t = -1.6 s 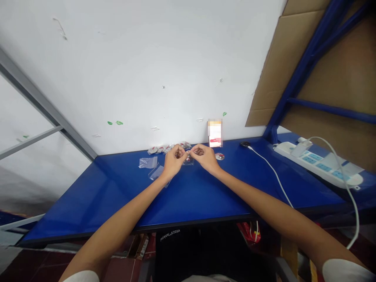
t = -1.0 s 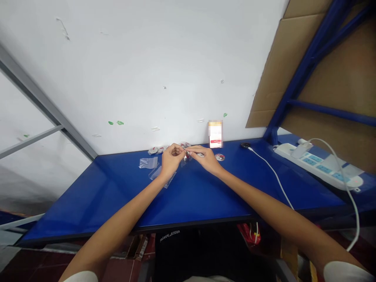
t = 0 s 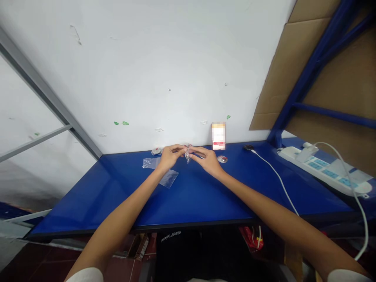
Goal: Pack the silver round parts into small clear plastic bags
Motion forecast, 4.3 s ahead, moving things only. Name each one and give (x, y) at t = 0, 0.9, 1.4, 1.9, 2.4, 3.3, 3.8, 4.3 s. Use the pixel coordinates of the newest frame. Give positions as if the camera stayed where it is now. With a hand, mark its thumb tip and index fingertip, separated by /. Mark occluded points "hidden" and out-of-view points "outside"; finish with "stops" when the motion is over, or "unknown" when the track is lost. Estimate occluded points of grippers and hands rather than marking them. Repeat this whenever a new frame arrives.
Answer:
clear plastic bag with silver parts: (187, 154) (149, 150) (152, 152) stops
clear plastic zip bag: (168, 178) (168, 178) (168, 178) (184, 176) (183, 175) (192, 159) (195, 158) (200, 166)
clear plastic zip bag: (151, 163) (151, 163) (154, 166) (166, 164) (167, 164) stops
silver round part: hidden hidden (205, 155) (205, 155) (204, 155) (198, 147) (195, 149) (193, 151)
left hand: (186, 148)/(186, 148) (147, 145)/(148, 144) (153, 167)/(149, 163) (160, 160)/(159, 158) (183, 167)/(181, 167) (183, 151)/(182, 152) (188, 148)/(190, 150) (192, 156)/(195, 151)
right hand: (190, 155)/(188, 148) (196, 156)/(190, 155) (191, 164)/(184, 165) (181, 187)/(175, 181) (206, 150)/(204, 151) (197, 147)/(195, 148) (196, 148)/(193, 149) (195, 150)/(190, 151)

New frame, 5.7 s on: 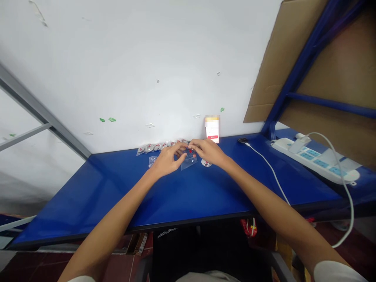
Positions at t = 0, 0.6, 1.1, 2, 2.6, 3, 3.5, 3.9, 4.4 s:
clear plastic zip bag: (189, 159) (183, 155) (184, 156) (187, 162) (183, 144) (182, 146) (182, 145) (184, 148) (185, 145)
silver round part: (189, 148) (181, 144) (183, 149) (190, 163) (188, 146) (188, 148) (186, 146) (189, 149) (190, 146)
left hand: (185, 154)/(190, 148) (178, 144)/(177, 141) (179, 144)/(180, 140) (184, 157)/(187, 159) (178, 144)/(181, 144) (181, 149)/(186, 147) (180, 147)/(184, 147) (181, 150)/(186, 152) (175, 143)/(183, 143)
right hand: (189, 147)/(189, 150) (189, 151)/(187, 139) (190, 150)/(187, 142) (191, 153)/(185, 148) (189, 142)/(188, 140) (188, 142)/(183, 147) (190, 142)/(183, 145) (192, 140)/(182, 139) (194, 138)/(183, 138)

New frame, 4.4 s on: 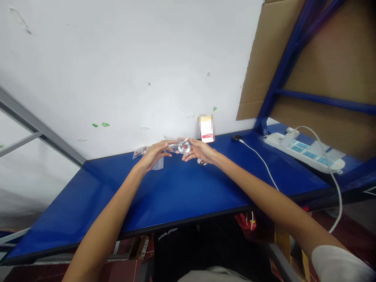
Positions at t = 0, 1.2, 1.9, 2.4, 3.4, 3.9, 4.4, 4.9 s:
clear plastic zip bag: (179, 146) (188, 130) (183, 137) (181, 140) (180, 148) (180, 147) (180, 141) (180, 156)
silver round part: (184, 146) (195, 134) (190, 140) (189, 143) (186, 151) (185, 148) hidden hidden
silver round part: (202, 161) (205, 160) (194, 167) (162, 139) (180, 148) (183, 147) hidden hidden
left hand: (170, 144)/(178, 144) (200, 171)/(208, 163) (194, 166)/(193, 168) (163, 139)/(160, 141) (176, 149)/(175, 149) (171, 146)/(177, 143) (172, 145)/(169, 140) (178, 149)/(174, 150)
right hand: (188, 138)/(178, 139) (200, 126)/(192, 123) (194, 132)/(186, 131) (192, 134)/(184, 133) (187, 141)/(178, 142) (188, 139)/(180, 138) (184, 144)/(183, 143) (180, 151)/(180, 149)

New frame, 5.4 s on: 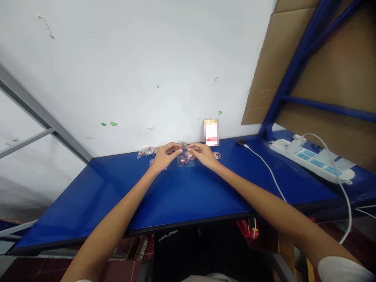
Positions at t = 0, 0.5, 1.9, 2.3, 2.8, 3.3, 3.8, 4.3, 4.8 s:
clear plastic zip bag: (186, 157) (186, 157) (184, 158) (186, 157) (185, 159) (164, 145) (135, 152) stops
left hand: (183, 151)/(183, 148) (180, 151)/(181, 150) (182, 154)/(182, 154) (183, 153)/(185, 152) (183, 155)/(183, 156) (164, 141)/(163, 141) (137, 154)/(137, 154) (134, 152)/(136, 151) (136, 153)/(139, 151)

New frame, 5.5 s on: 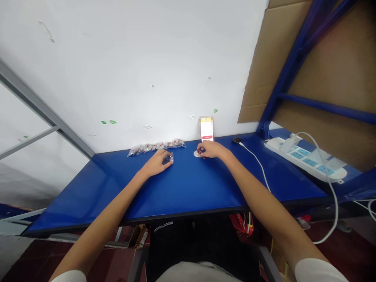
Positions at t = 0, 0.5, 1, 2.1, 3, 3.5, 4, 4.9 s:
clear plastic zip bag: (168, 158) (180, 155) (187, 150) (184, 154) (178, 158) (170, 156) (171, 156) (190, 142)
silver round part: (199, 154) (184, 147) (180, 148) (174, 145) (178, 147) (179, 147) (183, 148) (198, 144)
left hand: (173, 163)/(173, 156) (182, 151)/(181, 146) (185, 154)/(182, 147) (174, 146)/(175, 147) (179, 145)/(177, 144) (180, 145)/(180, 142) (181, 148)/(183, 147) (196, 163)/(199, 155)
right hand: (200, 157)/(199, 153) (182, 152)/(185, 146) (192, 140)/(190, 142) (189, 138)/(187, 145) (183, 145)/(182, 152) (181, 144)/(182, 151) (183, 141)/(181, 147) (199, 127)/(195, 133)

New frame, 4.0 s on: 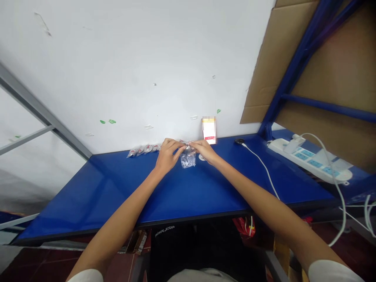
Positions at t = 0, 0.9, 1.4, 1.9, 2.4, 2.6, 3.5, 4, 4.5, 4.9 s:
clear plastic zip bag: (188, 157) (202, 141) (199, 146) (201, 144) (196, 146) (195, 147) (191, 153) (189, 151) (188, 153) (190, 156)
silver round part: (187, 149) (202, 144) (199, 147) (201, 147) (198, 149) (197, 149) (192, 155) hidden hidden hidden
silver round part: (202, 157) (202, 157) (202, 157) (198, 162) (183, 144) (178, 146) (184, 146) hidden hidden hidden
left hand: (185, 149)/(187, 148) (200, 165)/(203, 156) (203, 167)/(202, 158) (199, 164)/(200, 164) (180, 140)/(183, 144) (176, 137)/(184, 143) (184, 147)/(187, 145) (184, 149)/(185, 149) (182, 152)/(184, 150) (183, 157)/(187, 157)
right hand: (187, 142)/(185, 148) (203, 127)/(199, 133) (196, 136)/(192, 141) (199, 133)/(196, 139) (194, 137)/(190, 142) (192, 137)/(189, 143) (187, 142)/(182, 146) (185, 146)/(180, 144) (189, 160)/(181, 146) (194, 151)/(186, 146)

